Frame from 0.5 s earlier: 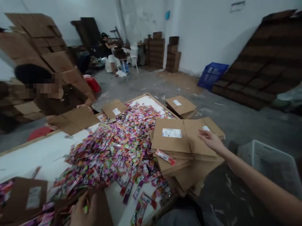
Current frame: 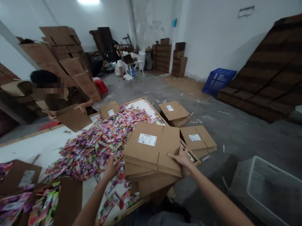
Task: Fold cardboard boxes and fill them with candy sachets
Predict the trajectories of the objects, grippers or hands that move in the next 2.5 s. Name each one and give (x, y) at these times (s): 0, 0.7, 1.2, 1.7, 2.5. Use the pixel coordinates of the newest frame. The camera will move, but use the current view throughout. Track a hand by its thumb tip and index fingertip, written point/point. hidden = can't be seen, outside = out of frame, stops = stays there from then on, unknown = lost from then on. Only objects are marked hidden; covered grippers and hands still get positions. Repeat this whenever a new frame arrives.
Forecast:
cardboard box with white label: (159, 147) (160, 156) (150, 133) (159, 141) (162, 146)
left hand: (120, 163)/(116, 155) (135, 155)/(128, 160) (112, 125)/(111, 131) (135, 130)/(132, 126) (167, 128)/(163, 109)

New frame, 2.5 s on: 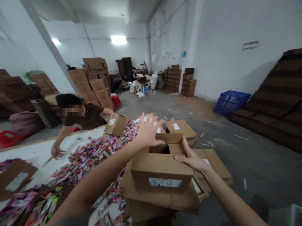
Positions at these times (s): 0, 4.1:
cardboard box with white label: (161, 164) (101, 202)
left hand: (166, 145)/(164, 127) (86, 214)/(89, 213)

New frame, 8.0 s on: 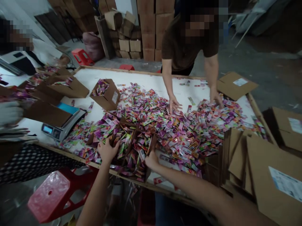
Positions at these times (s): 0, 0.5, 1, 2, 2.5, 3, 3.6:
cardboard box with white label: (145, 156) (140, 147) stops
cardboard box with white label: (276, 179) (276, 179) (276, 179) (276, 179) (270, 190) hidden hidden
left hand: (119, 140)/(110, 136) (114, 136)/(106, 132) (103, 169)/(93, 165) (146, 142)/(144, 138) (252, 172)/(220, 156) unknown

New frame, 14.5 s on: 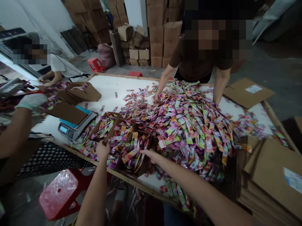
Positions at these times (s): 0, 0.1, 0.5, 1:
left hand: (108, 141)/(104, 140) (107, 142)/(102, 140) (161, 191)/(158, 179) (116, 164)/(112, 159)

